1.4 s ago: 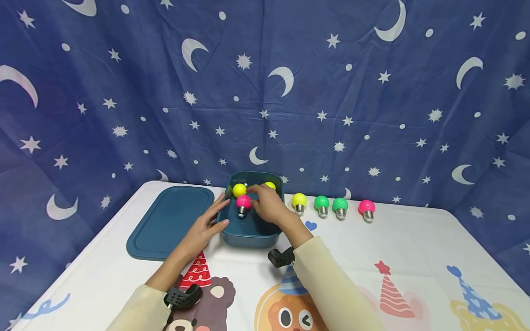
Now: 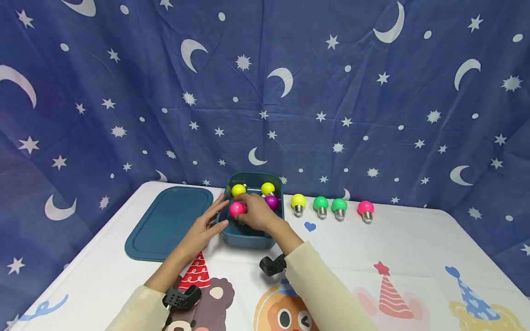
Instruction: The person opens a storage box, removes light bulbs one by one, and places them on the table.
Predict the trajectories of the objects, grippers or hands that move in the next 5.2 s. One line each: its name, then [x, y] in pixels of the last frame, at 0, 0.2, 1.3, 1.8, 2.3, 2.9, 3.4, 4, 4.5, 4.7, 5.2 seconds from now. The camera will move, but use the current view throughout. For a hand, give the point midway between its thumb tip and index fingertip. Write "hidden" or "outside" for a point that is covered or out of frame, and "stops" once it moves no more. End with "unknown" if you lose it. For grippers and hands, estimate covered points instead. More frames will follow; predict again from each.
pink light bulb: [238, 211] [239, 207] [290, 207] [301, 221] [301, 228] [302, 227] [302, 227] [302, 228] [298, 228] [294, 229] [289, 230]
right hand: [234, 208] [236, 205] [288, 205] [300, 218] [301, 226] [301, 224] [302, 224] [301, 224] [300, 223] [299, 224] [291, 224]

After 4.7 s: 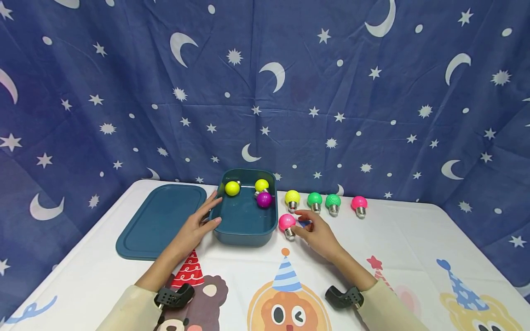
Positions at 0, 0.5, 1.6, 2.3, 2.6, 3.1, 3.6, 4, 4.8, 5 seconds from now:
pink light bulb: [287, 225] [282, 226] [300, 224] stops
purple light bulb: [263, 199] [263, 199] [263, 199] [263, 199] [263, 199] [263, 199] [263, 199] [261, 202] [249, 212] [248, 212]
right hand: [293, 221] [285, 220] [298, 220] [296, 219] [299, 213] [273, 189] [256, 181] [255, 189] [247, 201] [247, 205]

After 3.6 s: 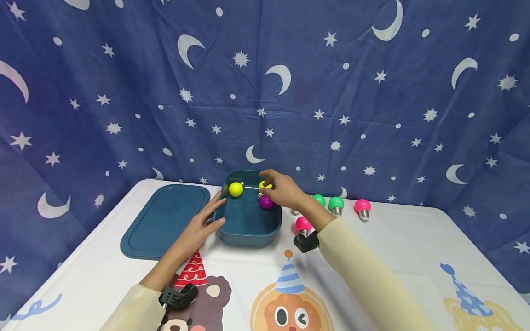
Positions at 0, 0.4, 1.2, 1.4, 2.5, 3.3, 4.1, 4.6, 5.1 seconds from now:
purple light bulb: [267, 201] [265, 203] [253, 213] [252, 213] [243, 210] [297, 199] [325, 225] stops
right hand: [260, 182] [259, 191] [251, 202] [251, 206] [240, 210] [293, 197] [321, 220] stops

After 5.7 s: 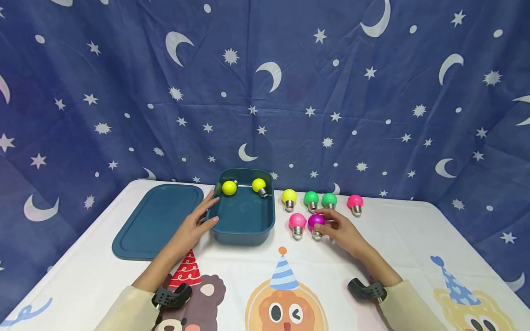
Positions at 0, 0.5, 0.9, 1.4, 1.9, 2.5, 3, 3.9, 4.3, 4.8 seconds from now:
yellow light bulb: [259, 187] [259, 187] [259, 187] [259, 187] [259, 187] [259, 187] [257, 188] [246, 195] [244, 208] [243, 210]
right hand: [314, 219] [319, 212] [324, 203] [297, 193] [267, 179] [253, 168] [251, 171] [249, 188] [243, 205] [239, 210]

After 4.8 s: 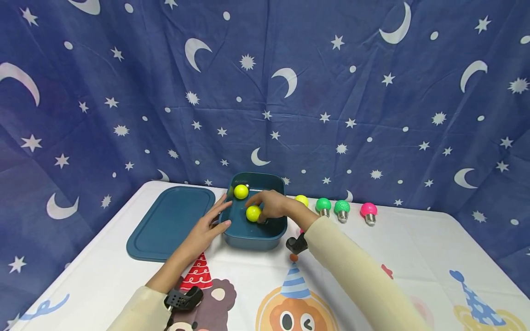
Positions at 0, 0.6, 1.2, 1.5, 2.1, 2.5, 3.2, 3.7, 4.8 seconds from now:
yellow light bulb: [254, 214] [258, 202] [295, 195] [318, 197] [345, 211] [353, 220] [351, 231] stops
right hand: [251, 214] [253, 203] [291, 194] [313, 196] [341, 208] [348, 217] [347, 227] stops

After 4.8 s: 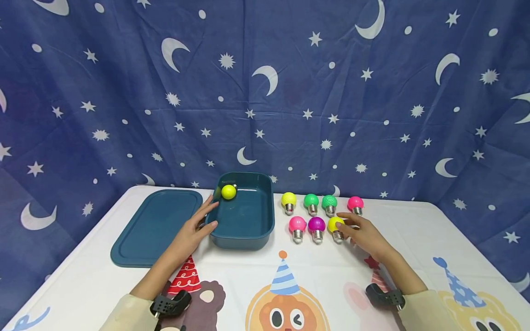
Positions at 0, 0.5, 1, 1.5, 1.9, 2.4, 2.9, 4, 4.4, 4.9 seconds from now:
right hand: [334, 219] [336, 218] [338, 217] [338, 218] [338, 218] [338, 219] [338, 221] [344, 209] [319, 191] [264, 185]

